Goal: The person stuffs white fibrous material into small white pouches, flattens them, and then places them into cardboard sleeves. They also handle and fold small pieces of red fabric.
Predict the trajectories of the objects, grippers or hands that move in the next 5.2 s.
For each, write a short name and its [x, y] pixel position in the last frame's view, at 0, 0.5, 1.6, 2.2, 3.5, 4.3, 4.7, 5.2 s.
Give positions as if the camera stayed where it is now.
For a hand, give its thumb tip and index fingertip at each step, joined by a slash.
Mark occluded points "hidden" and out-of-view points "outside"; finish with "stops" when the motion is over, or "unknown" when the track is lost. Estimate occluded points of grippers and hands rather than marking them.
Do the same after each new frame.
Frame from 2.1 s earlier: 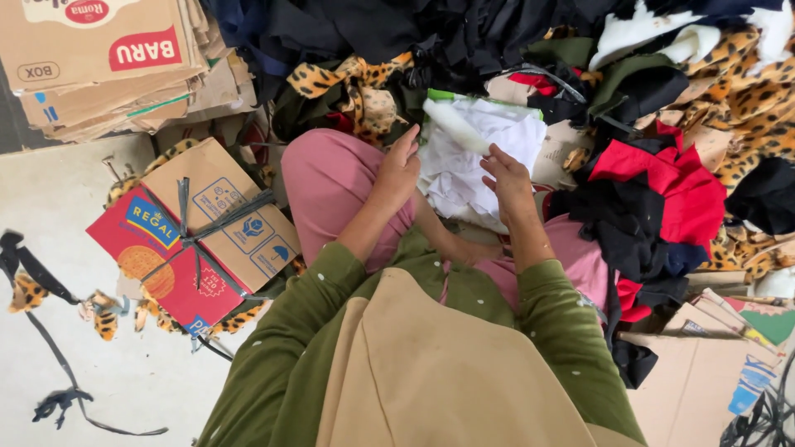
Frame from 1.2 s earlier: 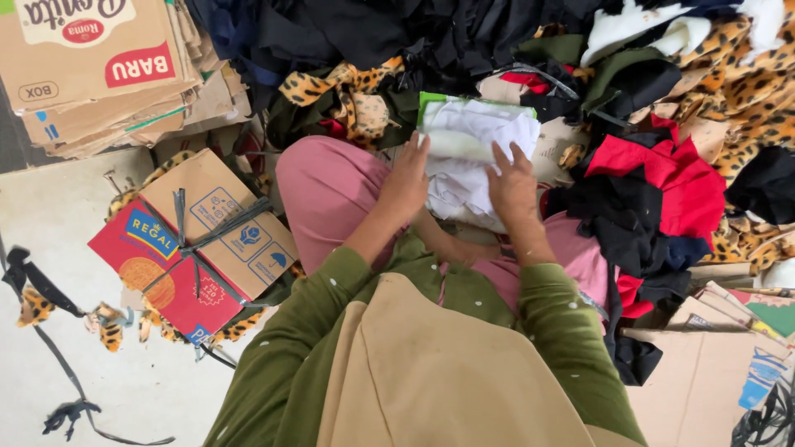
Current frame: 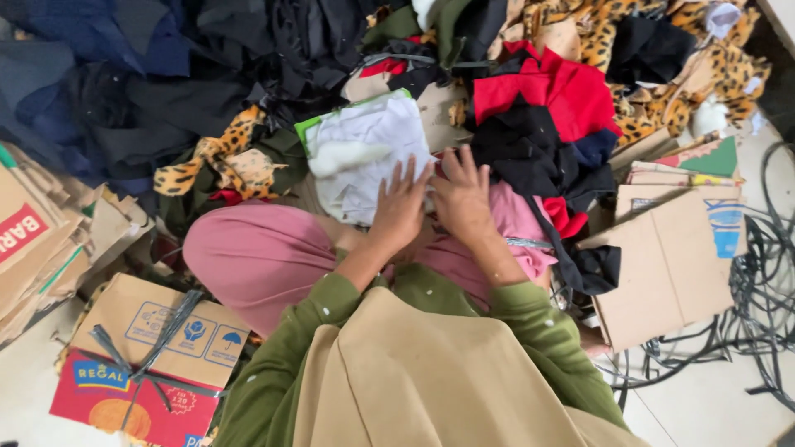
bunch of black fabric scraps: [524, 151] [534, 146] [576, 162] [489, 165] stops
plain cardboard sheet: [656, 271] [656, 271] [656, 271] [656, 271] [622, 208] [555, 185] [493, 121] [360, 143]
left hand: [419, 212]/[430, 164] [367, 214]/[363, 177] [489, 206]/[526, 164] [552, 294]/[585, 273] [532, 203]/[531, 184] [500, 208]/[499, 165] [407, 191]/[401, 163] [325, 206]/[309, 181]
right hand: [432, 198]/[430, 184] [540, 162]/[542, 157] [514, 180]/[521, 148] [586, 314]/[635, 292] [584, 238]/[595, 206] [592, 223]/[621, 213] [532, 143]/[547, 123] [405, 142]/[402, 128]

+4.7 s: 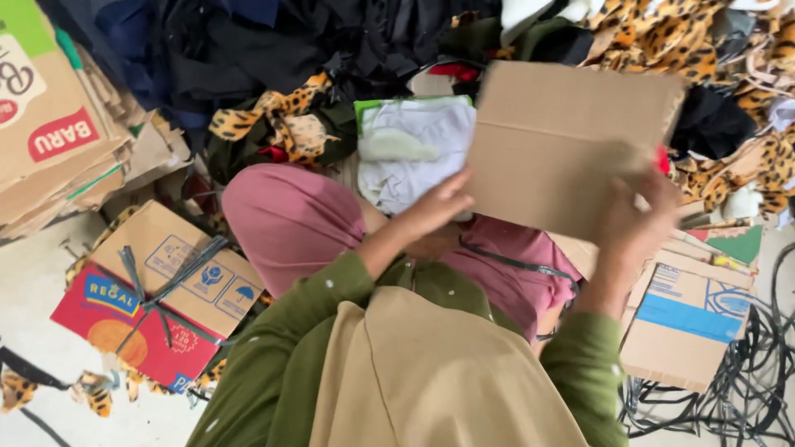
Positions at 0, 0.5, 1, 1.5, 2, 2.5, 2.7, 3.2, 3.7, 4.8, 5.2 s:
plain cardboard sheet: [569, 149] [414, 136] [384, 102] [395, 114] [385, 109] [387, 130] [383, 146] [368, 159] [375, 158] [370, 163] [370, 163]
red fabric piece: hidden hidden hidden hidden hidden hidden hidden hidden hidden [547, 141] [531, 135]
left hand: [471, 198]/[468, 168] [375, 189]/[363, 160] [343, 165]/[332, 131] [355, 163]/[345, 135] [349, 184]/[341, 157] [345, 186]/[331, 161] [346, 189]/[335, 158] [343, 208]/[348, 163] [355, 209]/[356, 161] [350, 184]/[352, 157] [346, 181]/[349, 156]
right hand: [618, 184]/[646, 168] [468, 146]/[469, 131] [437, 116]/[438, 100] [374, 185]/[357, 146] [375, 161]/[370, 120] [451, 143]/[458, 125] [449, 156]/[455, 138] [377, 199]/[353, 140] [384, 204]/[360, 145] [549, 156]/[552, 144] [525, 137]/[529, 127]

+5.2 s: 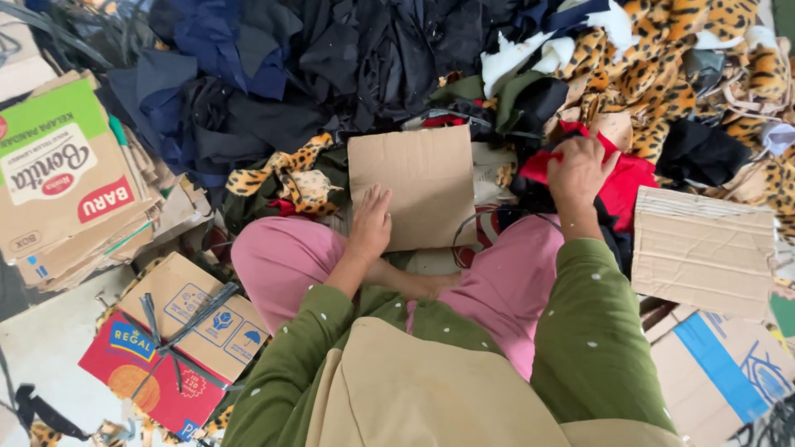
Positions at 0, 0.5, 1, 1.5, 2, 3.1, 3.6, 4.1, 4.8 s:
red fabric piece: [562, 161] [495, 148] [393, 219] [372, 209] [393, 197] [368, 183] [366, 185] [354, 193] [362, 222]
left hand: [389, 213]/[390, 190] [392, 212]/[380, 188] [366, 206]/[364, 193] [312, 197]/[314, 190] [317, 197]/[310, 183] [359, 202]/[358, 184] [353, 202]/[346, 177] [348, 204]/[311, 153] [366, 206]/[366, 197]
right hand: [555, 164]/[558, 154] [502, 130]/[511, 111] [367, 217]/[367, 199] [438, 208]/[439, 205] [464, 182]/[461, 182] [382, 169]/[386, 163] [376, 177]/[382, 173] [374, 180]/[374, 186] [356, 214]/[357, 209]

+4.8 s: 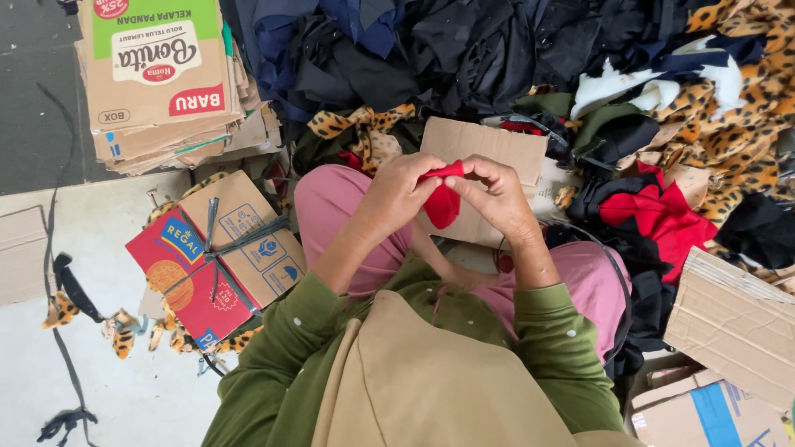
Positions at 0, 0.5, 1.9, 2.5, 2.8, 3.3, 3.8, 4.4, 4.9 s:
red fabric piece: [442, 194] [440, 181] [462, 166] [461, 149] stops
red fabric piece: hidden hidden hidden hidden hidden [660, 228] [545, 203] [366, 240] [341, 255]
left hand: [446, 181]/[449, 172] [443, 173]/[453, 166] [411, 155]/[409, 140] [433, 180]/[437, 157] [470, 203]/[481, 180] [488, 203]/[499, 181] [521, 185]/[538, 201] [377, 213]/[385, 198] [356, 220]/[365, 205]
right hand: [442, 183]/[445, 179] [441, 196]/[440, 181] [514, 156]/[519, 144] [488, 175]/[508, 150] [538, 243]/[543, 232] [660, 245]/[660, 246] [515, 239]/[508, 220] [343, 306]/[323, 308] [352, 277]/[345, 258]

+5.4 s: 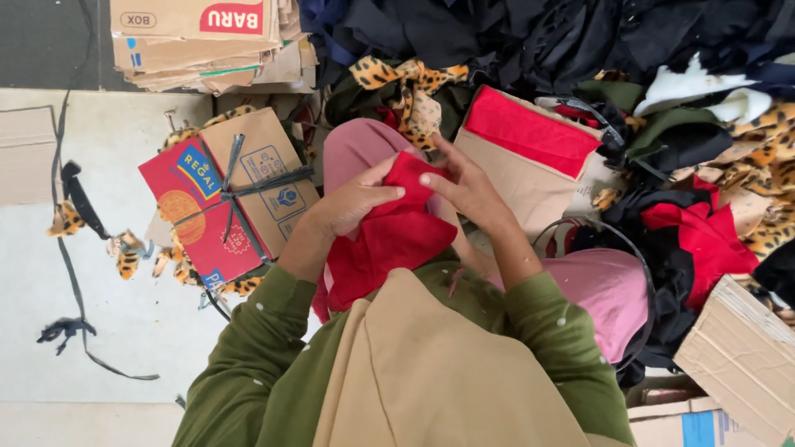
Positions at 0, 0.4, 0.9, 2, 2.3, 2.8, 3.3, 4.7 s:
red fabric piece: [400, 205] [404, 209] [478, 205] [657, 159] [558, 163] [570, 171] [574, 137] [511, 162]
left hand: [409, 196]/[415, 151] [406, 219]/[407, 165] [373, 252]/[385, 239] [495, 234]/[494, 230] [493, 198]/[509, 169] [540, 184]/[567, 129] [495, 151]/[505, 124] [472, 163]/[506, 115]
right hand: [420, 182]/[431, 136] [411, 192]/[415, 180] [552, 166]/[561, 173] [738, 104]/[715, 109] [615, 134]/[620, 131] [581, 187]/[533, 206] [559, 146]/[562, 144] [475, 170]/[493, 141]

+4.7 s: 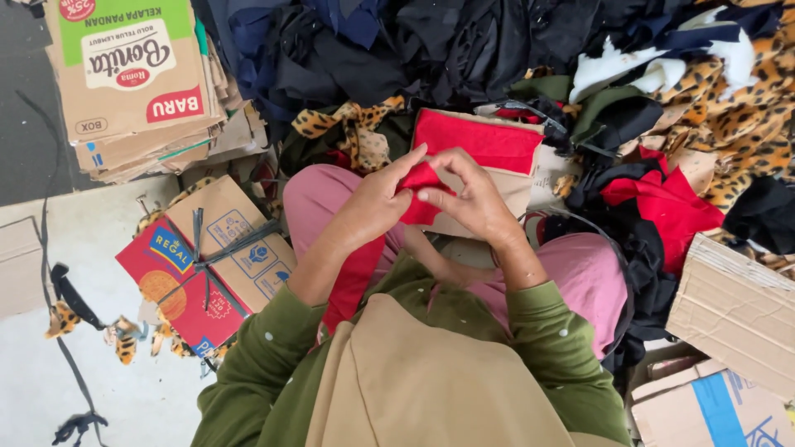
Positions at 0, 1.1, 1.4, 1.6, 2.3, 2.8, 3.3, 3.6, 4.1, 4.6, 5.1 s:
red fabric piece: [422, 192] [456, 183] [456, 177] [454, 170] [438, 175] stops
red fabric piece: [354, 279] [354, 279] [354, 279] [354, 279] [354, 279] [323, 266] [418, 199] [459, 198] [430, 202] [453, 200] [466, 201]
left hand: [410, 191]/[429, 142] [405, 181]/[405, 162] [405, 180]/[403, 161] [405, 178]/[402, 155] [411, 180]/[408, 143] [320, 193]/[314, 170] [384, 239]/[386, 208] [415, 237]/[407, 186] [421, 215]/[419, 183] [389, 188]/[384, 164] [390, 189]/[387, 163]
right hand: [415, 197]/[424, 167] [497, 187]/[506, 170] [499, 181]/[509, 169] [501, 173]/[518, 150] [431, 179]/[441, 149] [358, 246]/[358, 218] [469, 158]/[469, 164] [492, 168]/[488, 169] [469, 173]/[466, 170] [482, 208]/[486, 205] [504, 211]/[510, 211]

